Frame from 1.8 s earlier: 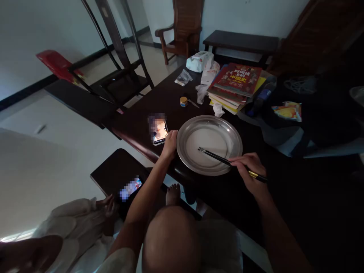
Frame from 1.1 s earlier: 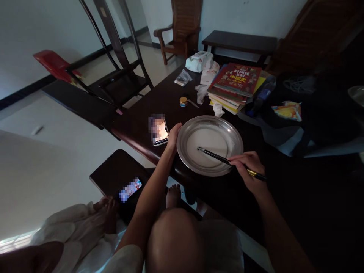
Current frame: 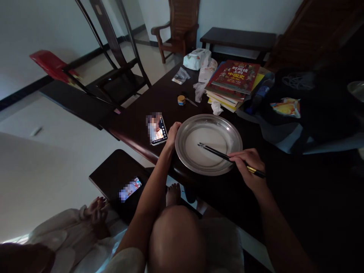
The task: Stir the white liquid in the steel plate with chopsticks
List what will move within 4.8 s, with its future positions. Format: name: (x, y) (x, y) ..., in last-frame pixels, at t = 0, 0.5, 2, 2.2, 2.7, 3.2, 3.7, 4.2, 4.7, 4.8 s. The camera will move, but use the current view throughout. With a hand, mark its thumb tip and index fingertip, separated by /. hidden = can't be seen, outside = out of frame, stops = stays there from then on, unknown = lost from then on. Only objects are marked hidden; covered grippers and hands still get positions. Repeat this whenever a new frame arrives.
pair of black chopsticks with gold bands: (231, 159) (233, 162) (237, 162) (233, 160) (236, 163) (234, 160) (238, 163) (231, 163) (239, 162) (234, 164)
left hand: (181, 126)/(183, 129) (181, 124)/(182, 131) (182, 118)/(181, 129) (184, 117)/(181, 129) (183, 117)/(181, 129) (182, 118)/(181, 128) (183, 118)/(181, 129) (179, 126)/(182, 128) stops

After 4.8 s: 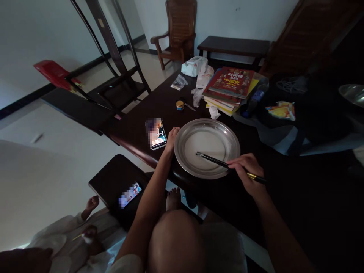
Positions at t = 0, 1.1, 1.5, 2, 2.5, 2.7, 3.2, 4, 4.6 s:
left hand: (178, 130)/(181, 133) (181, 122)/(180, 132) stops

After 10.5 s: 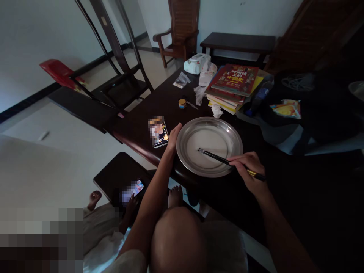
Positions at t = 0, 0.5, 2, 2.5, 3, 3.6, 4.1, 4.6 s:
pair of black chopsticks with gold bands: (231, 164) (240, 163) (232, 163) (240, 163) (232, 164) (232, 163) (240, 163) (232, 162)

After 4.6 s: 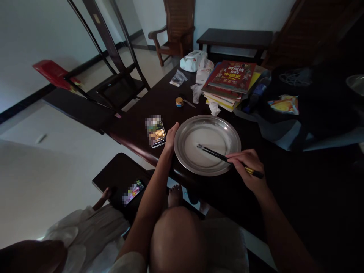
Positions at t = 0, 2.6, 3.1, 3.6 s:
pair of black chopsticks with gold bands: (230, 160) (231, 163) (237, 161) (230, 162)

